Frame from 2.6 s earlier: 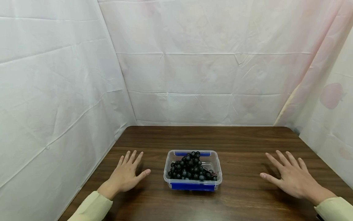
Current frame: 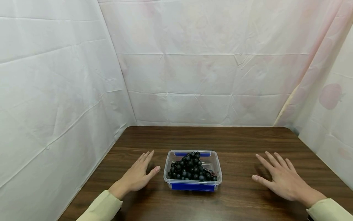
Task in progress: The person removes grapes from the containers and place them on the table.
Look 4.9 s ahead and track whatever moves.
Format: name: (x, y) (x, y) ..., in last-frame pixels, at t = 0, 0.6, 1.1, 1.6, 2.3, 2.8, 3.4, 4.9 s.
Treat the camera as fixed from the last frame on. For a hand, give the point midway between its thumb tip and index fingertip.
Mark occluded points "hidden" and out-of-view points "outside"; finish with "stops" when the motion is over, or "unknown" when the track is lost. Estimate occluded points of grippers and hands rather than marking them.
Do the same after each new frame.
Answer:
left hand: (154, 160) (158, 160) (161, 160) (164, 161) (168, 162) stops

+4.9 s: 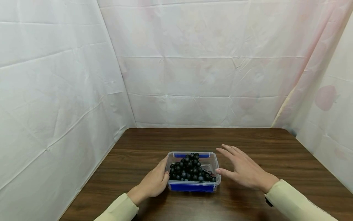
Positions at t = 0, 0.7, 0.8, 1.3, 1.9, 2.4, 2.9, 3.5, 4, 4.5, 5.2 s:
right hand: (216, 160) (210, 159) (209, 158) (204, 158) (199, 159) (194, 159) (188, 160) (185, 161) (183, 162) (182, 164) (182, 166)

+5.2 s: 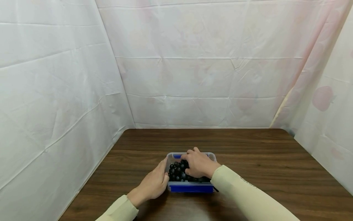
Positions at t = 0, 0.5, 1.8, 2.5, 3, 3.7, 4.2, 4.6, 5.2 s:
bunch of black grapes: (184, 165) (184, 160) (194, 146) (204, 142) (211, 141) (218, 143) (222, 144) (222, 146) (223, 149)
right hand: (182, 167) (184, 160) (196, 145) (207, 143) (215, 142) (222, 143) (227, 145) (228, 147) (230, 151)

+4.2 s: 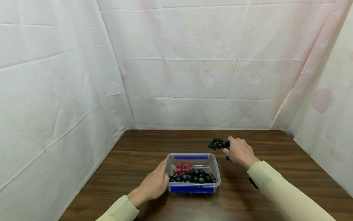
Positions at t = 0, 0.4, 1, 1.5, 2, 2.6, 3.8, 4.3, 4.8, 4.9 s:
bunch of black grapes: (222, 144) (223, 146) (223, 150) (225, 153) (225, 155) (222, 155) stops
right hand: (227, 146) (228, 148) (229, 152) (231, 154) (230, 156) (229, 152) (223, 149) (217, 151) (210, 156) (209, 157)

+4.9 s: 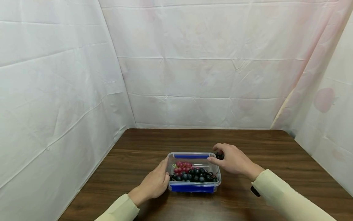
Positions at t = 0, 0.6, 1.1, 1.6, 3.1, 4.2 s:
right hand: (210, 156) (201, 163) (197, 166) (193, 172) (190, 176) (189, 172)

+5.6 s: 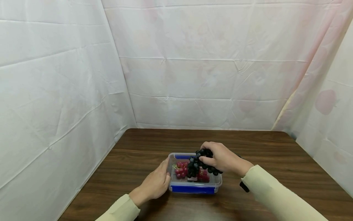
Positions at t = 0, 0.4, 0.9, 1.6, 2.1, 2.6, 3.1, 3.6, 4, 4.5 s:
bunch of black grapes: (202, 161) (207, 154) (212, 147) (224, 138) (233, 136) (242, 136) (248, 139) (252, 142) (254, 146) (256, 151)
right hand: (199, 157) (203, 151) (211, 144) (226, 133) (235, 131) (244, 131) (250, 134) (255, 136) (257, 140) (262, 148)

